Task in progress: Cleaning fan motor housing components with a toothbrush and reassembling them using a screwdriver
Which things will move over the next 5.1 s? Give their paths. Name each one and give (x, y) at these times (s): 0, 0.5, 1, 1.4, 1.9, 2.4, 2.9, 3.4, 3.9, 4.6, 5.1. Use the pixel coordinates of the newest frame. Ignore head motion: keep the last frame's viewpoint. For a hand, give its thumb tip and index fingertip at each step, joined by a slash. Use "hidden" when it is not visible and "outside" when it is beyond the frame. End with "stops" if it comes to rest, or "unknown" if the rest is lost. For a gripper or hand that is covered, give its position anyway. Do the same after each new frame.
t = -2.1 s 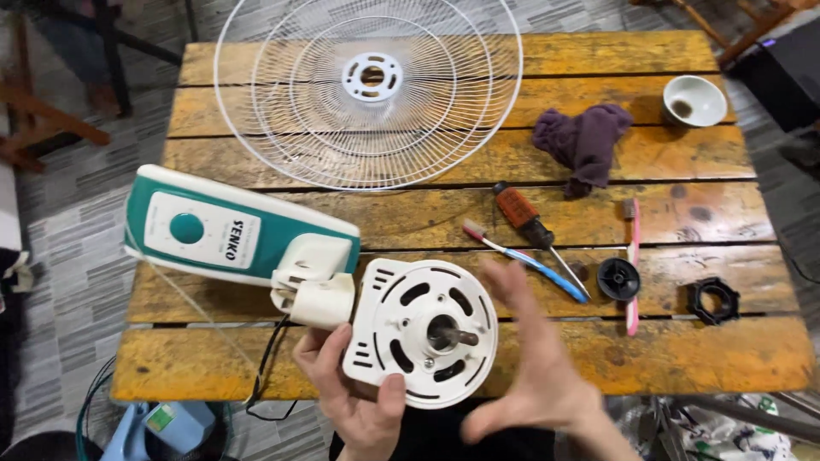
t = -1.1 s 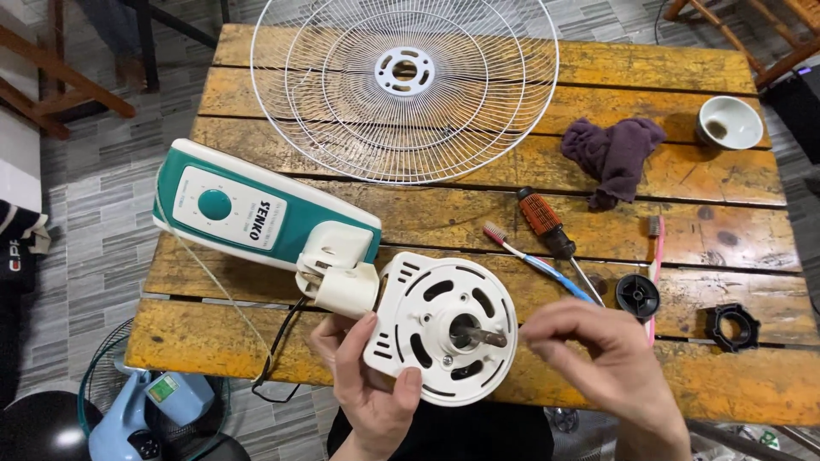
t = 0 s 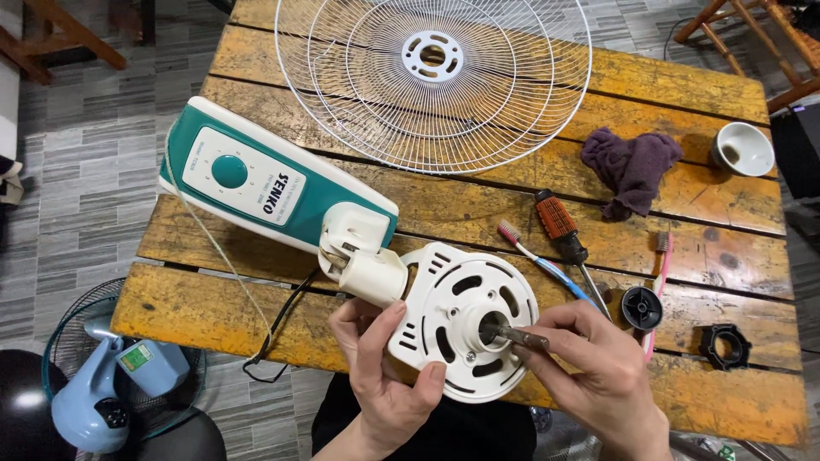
right hand: (520, 347)/(520, 325) (523, 346)/(524, 335) (518, 350)/(520, 336) (522, 358)/(514, 344) (525, 353)/(523, 336) (516, 342)/(518, 329) (514, 347)/(512, 336) (519, 346)/(513, 329) (519, 335)/(516, 334) (519, 338)/(517, 322) (520, 350)/(517, 336)

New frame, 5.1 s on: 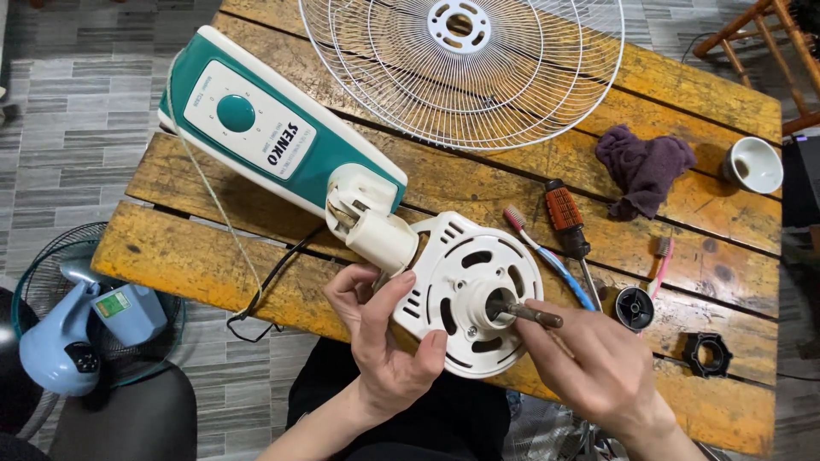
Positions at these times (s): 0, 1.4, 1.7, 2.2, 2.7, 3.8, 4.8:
orange and black screwdriver: (570, 232) (570, 232) (570, 232) (570, 232) (570, 232) (584, 210) (748, 363)
left hand: (439, 328)/(411, 281) (438, 331)/(408, 281) (438, 333)/(398, 279) (477, 366)/(499, 345) (498, 373)/(520, 329) (507, 365)/(528, 322) (503, 369)/(524, 324)
right hand: (524, 334)/(524, 320) (560, 307)/(559, 296) (536, 329)/(533, 318) (529, 327)/(526, 315) (530, 321)/(527, 312) (570, 210)/(583, 205) outside

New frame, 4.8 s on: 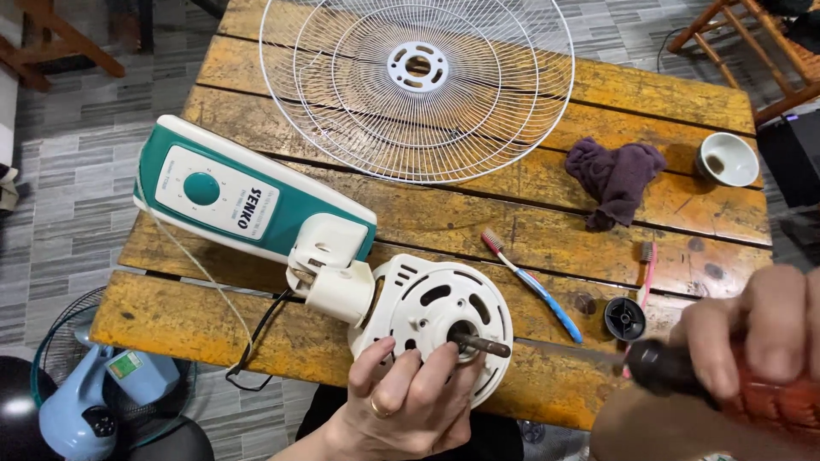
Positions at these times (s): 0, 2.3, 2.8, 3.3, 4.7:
orange and black screwdriver: (698, 374) (669, 351) (686, 349) (676, 378) (638, 368)
left hand: (464, 403)/(481, 354) (469, 437)/(403, 354) (471, 429)/(394, 346) stops
right hand: outside (725, 391)/(734, 297) (722, 395)/(748, 286) (747, 440)/(727, 354) (690, 439)/(685, 329)

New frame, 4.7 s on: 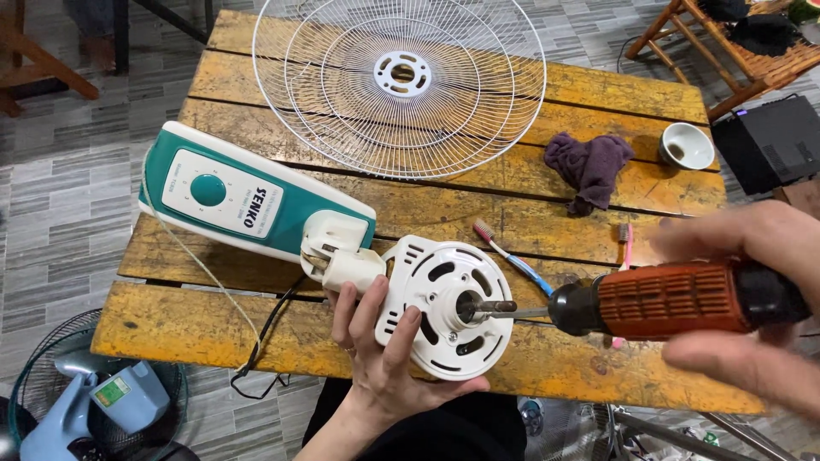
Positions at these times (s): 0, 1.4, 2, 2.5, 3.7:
orange and black screwdriver: (628, 305) (618, 294) (617, 295) (611, 292) (599, 289)
right hand: (676, 359)/(663, 269) (660, 337)/(653, 209) (665, 341)/(657, 223) (655, 338)/(639, 213) (632, 336)/(629, 233)

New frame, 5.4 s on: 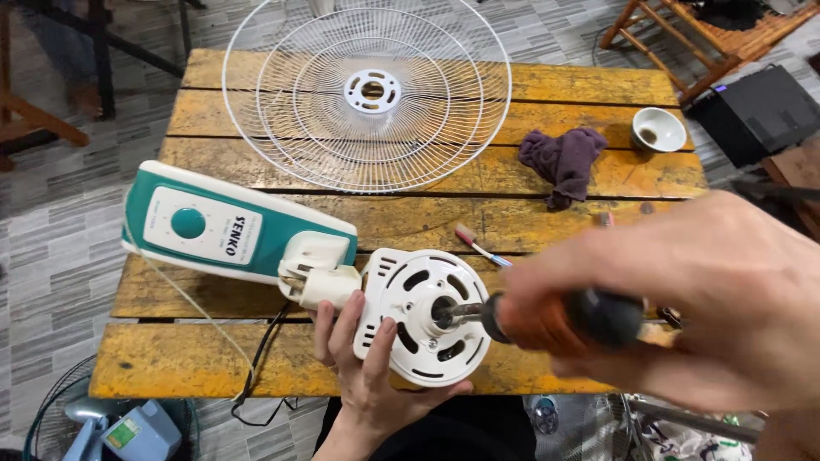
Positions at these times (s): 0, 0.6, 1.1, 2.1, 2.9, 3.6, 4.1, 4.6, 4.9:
orange and black screwdriver: hidden (535, 264) (570, 291) (584, 305) (582, 310) (581, 282) (457, 132) (473, 120) (469, 124)
left hand: (473, 383)/(389, 324) (476, 382)/(388, 324) (476, 379)/(396, 322) (476, 377)/(400, 324) (474, 379)/(400, 325) (474, 376)/(400, 322) (467, 379)/(401, 325) (460, 372)/(401, 323) (456, 373)/(401, 322)

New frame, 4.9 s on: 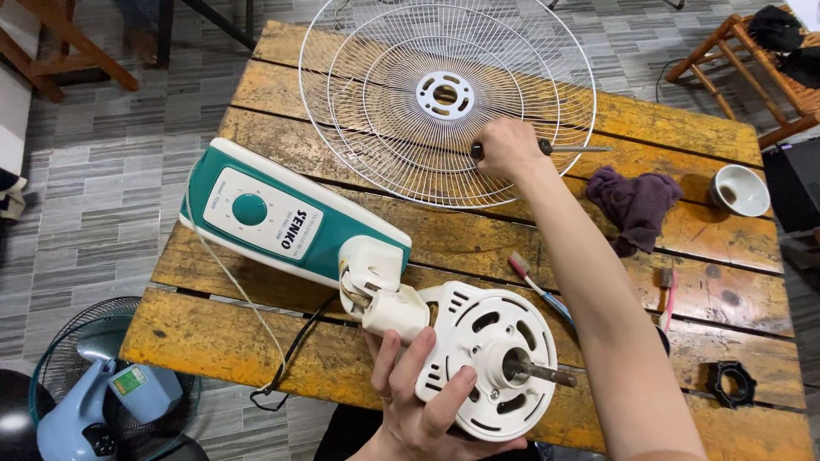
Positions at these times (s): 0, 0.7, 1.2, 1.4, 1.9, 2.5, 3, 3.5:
teal and white fan body with motor housing: (388, 301) (390, 290) (390, 290) (390, 290) (390, 290) (396, 286) (387, 294) (388, 297)
orange and black screwdriver: (541, 149) (559, 208) (655, 388) (640, 377) (639, 356) (577, 332) (554, 352) (563, 345)
small silver screw: hidden hidden (552, 326) (543, 334) (557, 348) (515, 327) (509, 335) (511, 335)
left hand: (522, 441)/(471, 374) (453, 332)/(443, 293) (534, 319)/(539, 298) (533, 333)/(541, 322) (543, 342)/(538, 345) (479, 383)/(466, 354) (471, 388)/(472, 366) (454, 375)/(470, 371)
right hand: (480, 154)/(476, 154) (516, 191)/(513, 196) (596, 360)/(565, 328) (560, 351)/(555, 340) (581, 355)/(556, 340) (537, 332)/(522, 321) (531, 344)/(515, 332) (560, 351)/(517, 312)

